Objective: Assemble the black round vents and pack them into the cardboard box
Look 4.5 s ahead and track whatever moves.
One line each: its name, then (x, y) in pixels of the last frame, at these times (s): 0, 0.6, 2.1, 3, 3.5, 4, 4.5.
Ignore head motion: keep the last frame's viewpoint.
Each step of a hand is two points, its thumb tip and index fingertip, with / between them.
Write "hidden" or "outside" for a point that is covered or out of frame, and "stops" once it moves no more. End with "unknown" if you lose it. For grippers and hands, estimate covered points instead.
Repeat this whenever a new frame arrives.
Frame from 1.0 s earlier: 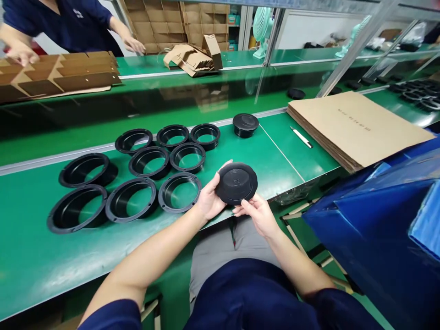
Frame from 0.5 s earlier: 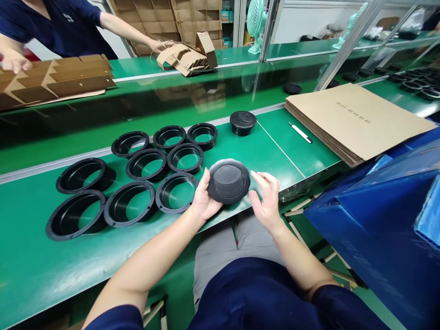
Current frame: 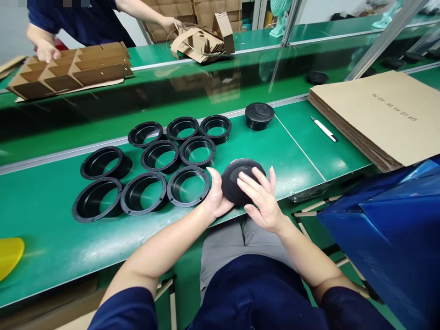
left hand: (209, 166)/(245, 163) (206, 164)/(242, 163) (220, 162)/(245, 162) (219, 163)/(245, 165) (222, 164)/(248, 170) (222, 163)/(250, 173) (224, 164)/(249, 169)
right hand: (246, 205)/(239, 181) (271, 211)/(262, 202) (269, 180)/(251, 173) (256, 194)/(244, 178) (258, 185)/(247, 176) (262, 185)/(247, 176) (238, 211)/(238, 172)

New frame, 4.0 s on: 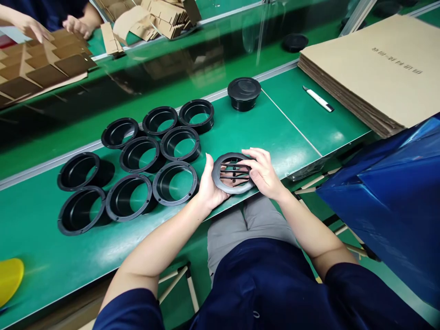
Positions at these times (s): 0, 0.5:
right hand: (252, 172)/(237, 164) (232, 202)/(225, 161)

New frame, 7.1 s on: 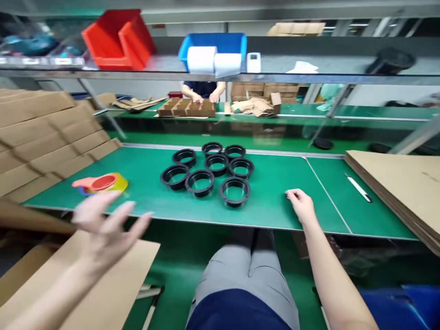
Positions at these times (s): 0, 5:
left hand: (168, 215)/(163, 206) (319, 219)/(325, 206)
right hand: (290, 193)/(288, 195) (391, 140)/(384, 120)

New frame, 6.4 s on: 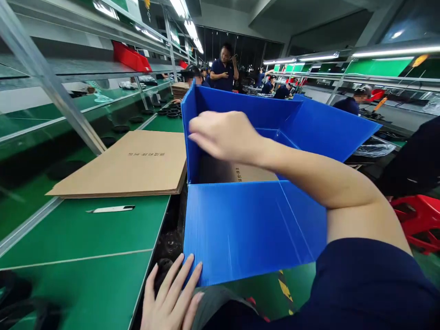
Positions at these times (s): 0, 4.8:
left hand: (191, 290)/(204, 265) outside
right hand: (197, 138)/(196, 140) (149, 191)/(156, 186)

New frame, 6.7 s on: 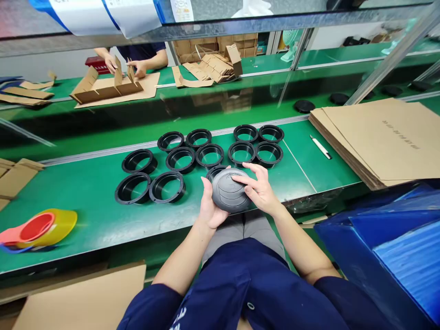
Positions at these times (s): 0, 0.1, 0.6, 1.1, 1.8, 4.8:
black round louvered vent: (231, 190) (233, 191) (238, 192) (227, 199) (219, 178) hidden
left hand: (204, 174)/(228, 168) (208, 176)/(231, 170) (212, 176)/(238, 172) (203, 182)/(230, 179) (182, 192)/(197, 187) unknown
right hand: (246, 189)/(233, 180) (246, 190)/(233, 181) (260, 176)/(243, 181) (229, 229)/(224, 196) (212, 201)/(214, 167) (293, 96)/(290, 100)

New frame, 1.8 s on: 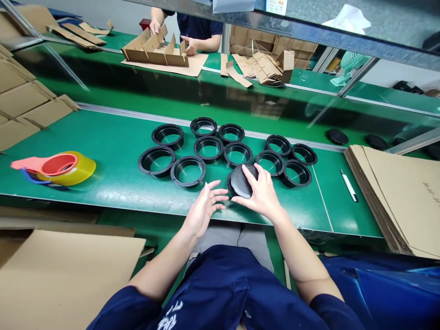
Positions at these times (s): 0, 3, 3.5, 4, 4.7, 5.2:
black round louvered vent: (337, 137) (337, 137) (330, 113) (247, 167) (257, 201) (259, 194)
right hand: (230, 201)/(242, 168) (339, 124)/(333, 127) (329, 117)/(327, 116) (247, 188)/(241, 188) (276, 194)/(255, 192) (274, 207)/(259, 188)

